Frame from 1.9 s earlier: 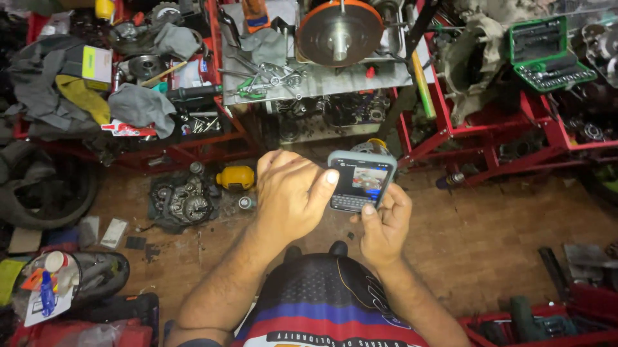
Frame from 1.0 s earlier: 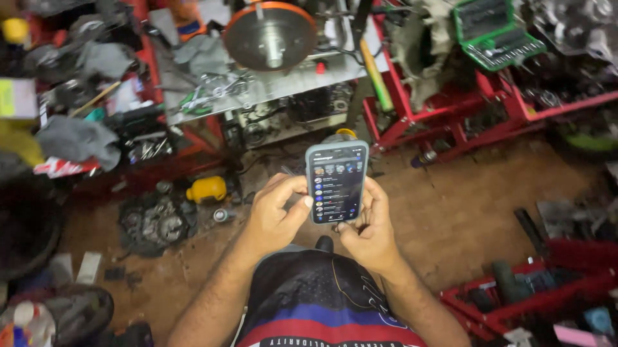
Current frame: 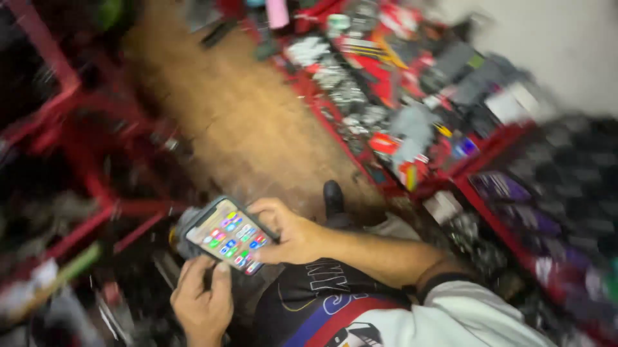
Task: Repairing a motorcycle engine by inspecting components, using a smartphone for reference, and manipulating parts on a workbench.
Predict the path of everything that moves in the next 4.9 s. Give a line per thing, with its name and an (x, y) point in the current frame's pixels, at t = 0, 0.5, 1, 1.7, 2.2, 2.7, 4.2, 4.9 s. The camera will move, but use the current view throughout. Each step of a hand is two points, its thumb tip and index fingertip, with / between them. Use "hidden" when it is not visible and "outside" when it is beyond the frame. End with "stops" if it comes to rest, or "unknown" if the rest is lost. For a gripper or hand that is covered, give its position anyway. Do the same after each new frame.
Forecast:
smartphone in grey case: (231, 237) (387, 90) (456, 62) (462, 59) stops
small light grey rag: (411, 133) (411, 133) (411, 133) (414, 132) (356, 155) (258, 192) outside outside
left hand: (221, 266)/(217, 261) (372, 92)/(369, 85) (443, 52)/(447, 51) (431, 59)/(437, 49) (398, 98)/(402, 91) (232, 205)/(258, 202) outside outside
right hand: (254, 256)/(250, 213) (397, 120)/(403, 93) (449, 96)/(470, 73) (424, 122)/(437, 112) unknown

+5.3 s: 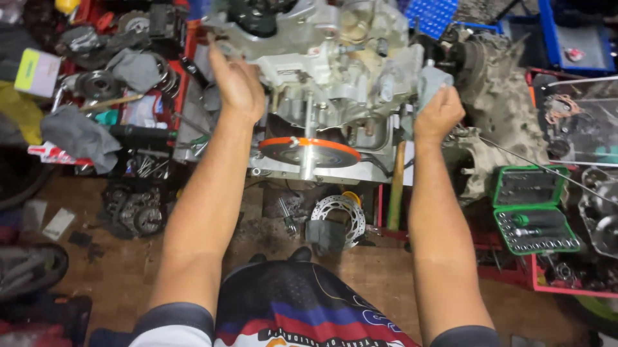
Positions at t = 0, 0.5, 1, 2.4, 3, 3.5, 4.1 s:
small light grey rag: (432, 87) (448, 89) (268, 224) outside outside outside outside
motorcycle engine with dial gauges: (314, 60) (319, 72) (319, 72) hidden hidden hidden hidden
left hand: (210, 42)/(236, 15) (199, 165)/(212, 159) (238, 220)/(261, 236) outside outside (240, 317)/(228, 298) (230, 321)/(225, 309)
right hand: (446, 87)/(438, 103) (460, 95)/(453, 94) (253, 234)/(267, 214) outside outside outside outside

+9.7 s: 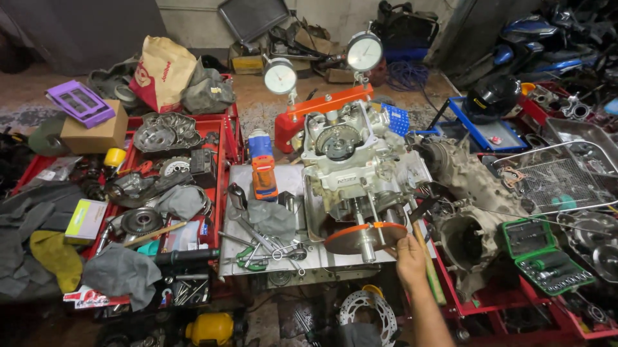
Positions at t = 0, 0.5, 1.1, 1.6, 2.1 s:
right hand: (403, 238)/(397, 244) (404, 239)/(393, 235) (401, 240)/(391, 239) (399, 239)/(393, 234) (399, 236)/(392, 232)

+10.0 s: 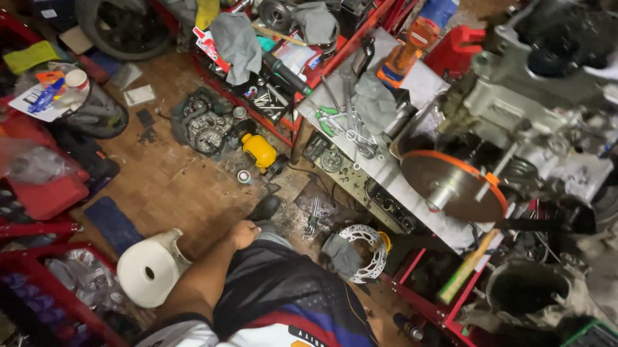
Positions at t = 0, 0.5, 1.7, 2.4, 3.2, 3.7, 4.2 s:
blue-grey rag: (237, 45) (237, 45) (239, 40) (251, 58) (265, 80) (248, 55) (236, 59)
left hand: (264, 228)/(262, 227) (250, 113)/(246, 103) (245, 52)/(247, 37) (235, 46)/(237, 38) (268, 90)/(267, 80) (242, 49)/(237, 31) (235, 28)/(231, 20)

